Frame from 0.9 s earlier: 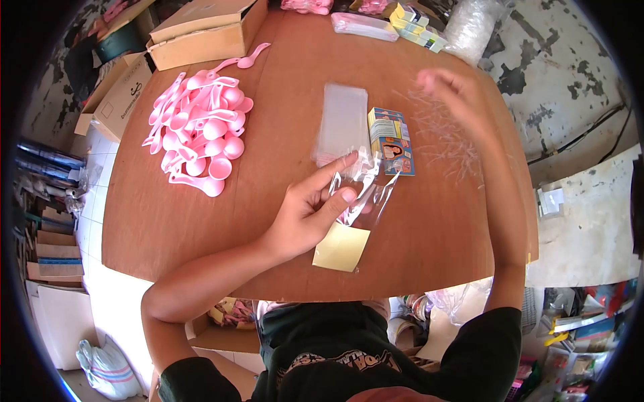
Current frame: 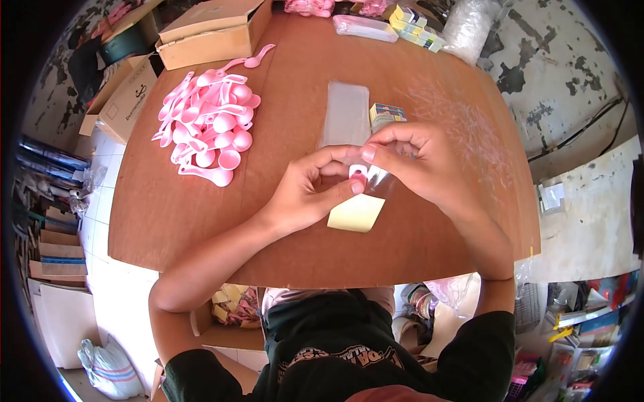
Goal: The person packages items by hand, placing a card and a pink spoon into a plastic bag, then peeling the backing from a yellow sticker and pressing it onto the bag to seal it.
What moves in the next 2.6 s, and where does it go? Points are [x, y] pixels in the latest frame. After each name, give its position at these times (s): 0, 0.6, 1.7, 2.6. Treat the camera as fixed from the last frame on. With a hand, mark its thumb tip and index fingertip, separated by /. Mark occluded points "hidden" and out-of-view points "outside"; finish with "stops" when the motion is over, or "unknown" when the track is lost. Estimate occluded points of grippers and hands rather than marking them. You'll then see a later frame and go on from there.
left hand: [360, 188]/[364, 155] [349, 165]/[358, 157] [337, 176]/[350, 179] [237, 154]/[243, 123]
right hand: [368, 154]/[366, 154] [389, 168]/[381, 159] [392, 190]/[386, 182] [349, 227]/[348, 222]

